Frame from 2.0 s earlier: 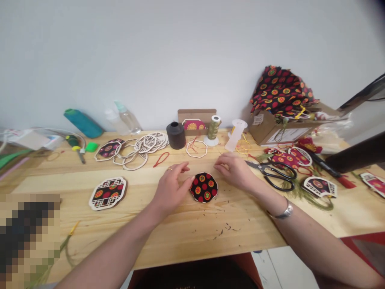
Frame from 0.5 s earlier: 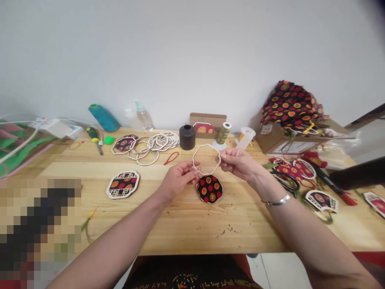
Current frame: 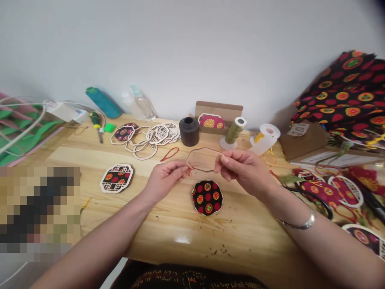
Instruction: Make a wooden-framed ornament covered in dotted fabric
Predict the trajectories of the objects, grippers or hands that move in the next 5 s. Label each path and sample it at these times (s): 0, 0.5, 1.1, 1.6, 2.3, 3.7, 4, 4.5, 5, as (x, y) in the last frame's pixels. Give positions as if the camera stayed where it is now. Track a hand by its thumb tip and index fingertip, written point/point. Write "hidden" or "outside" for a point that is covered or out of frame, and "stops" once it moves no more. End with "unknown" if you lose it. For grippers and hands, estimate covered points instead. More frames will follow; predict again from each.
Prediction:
thin octagonal wooden frame: (205, 160) (246, 153) (243, 173) (249, 176) (221, 181) (224, 184) (218, 193) (218, 189) (208, 191)
thin red thread: (190, 169) (179, 161) (186, 152) (183, 156) hidden (180, 156) stops
left hand: (189, 168)/(191, 169) (174, 155)/(176, 160) (181, 154)/(188, 156) (190, 163)/(185, 167) (189, 166)/(189, 170) (185, 168)/(182, 185) (194, 178)/(198, 178) (201, 190)/(203, 182) (200, 187)/(201, 184)
right hand: (218, 158)/(217, 171) (264, 143)/(257, 151) (259, 164)/(252, 168) (263, 169)/(257, 171) (236, 179)/(235, 184) (235, 173)/(232, 165) (227, 179)/(225, 172) (226, 175)/(225, 170) (227, 174)/(222, 172)

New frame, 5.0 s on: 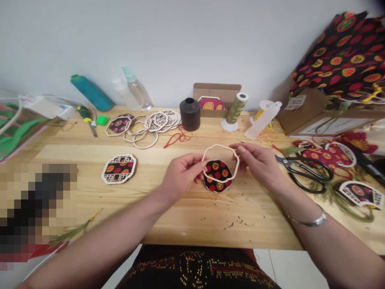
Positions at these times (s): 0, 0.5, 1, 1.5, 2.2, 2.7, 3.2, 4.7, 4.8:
thin octagonal wooden frame: (220, 163) (202, 147) (206, 149) (218, 177) stops
left hand: (210, 163)/(211, 161) (197, 150)/(197, 148) (199, 153)/(200, 150) (209, 166)/(213, 162) (207, 162)/(208, 159) (201, 164)/(207, 165) (207, 169)/(206, 162) (214, 189)/(206, 164) (215, 188)/(205, 164)
right hand: (236, 148)/(229, 149) (227, 189)/(214, 152) (224, 188)/(213, 154) (229, 164)/(226, 160) (228, 160)/(227, 162) (224, 163)/(223, 164) (232, 161)/(231, 159) (227, 188)/(220, 158) (226, 186)/(219, 160)

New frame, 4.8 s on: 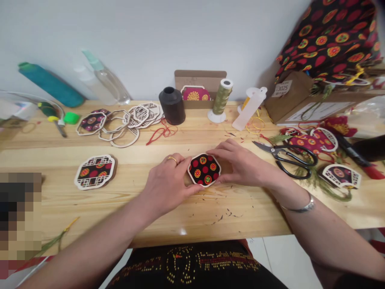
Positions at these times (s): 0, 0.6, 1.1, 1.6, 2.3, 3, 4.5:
thin octagonal wooden frame: (205, 169) (204, 170) (205, 170) (204, 169) (207, 165) (222, 148) (224, 148)
green tassel with yellow top: (53, 241) (53, 241) (53, 241) (53, 241) (53, 241) hidden (87, 218)
left hand: (202, 184)/(192, 160) (202, 183)/(193, 161) (203, 183)/(194, 160) (202, 183)/(193, 161) (207, 194)/(202, 162) outside/(233, 285) (82, 211)/(83, 212)
right hand: (213, 181)/(205, 155) (212, 181)/(205, 157) (212, 179)/(204, 157) (213, 181)/(203, 157) (215, 179)/(208, 153) (231, 142)/(229, 148) (238, 153)/(234, 159)

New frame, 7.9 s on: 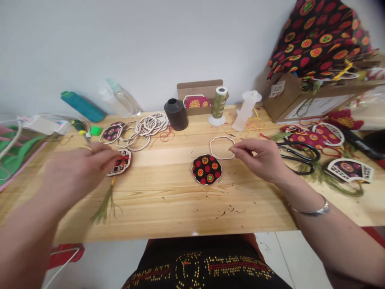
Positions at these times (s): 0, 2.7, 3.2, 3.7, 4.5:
red cord loop: (122, 161) (122, 139) stops
translucent white glue bottle: (245, 112) (245, 112) (245, 112) (244, 112) (245, 130)
right hand: (232, 150)/(230, 154) (232, 145)/(233, 156) (256, 127)/(261, 117) (235, 119)/(243, 110) (239, 140)/(234, 130)

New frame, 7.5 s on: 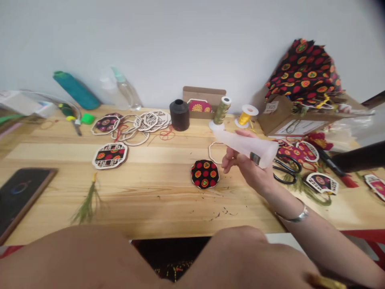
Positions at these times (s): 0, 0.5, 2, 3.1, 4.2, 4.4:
translucent white glue bottle: (245, 147) (248, 143) (220, 156) (228, 152) (236, 149) (236, 149)
right hand: (240, 157)/(237, 133) (246, 143)/(234, 126) (212, 159)/(213, 157) (219, 155)/(229, 164) (227, 153)/(235, 161) (227, 154)/(235, 161)

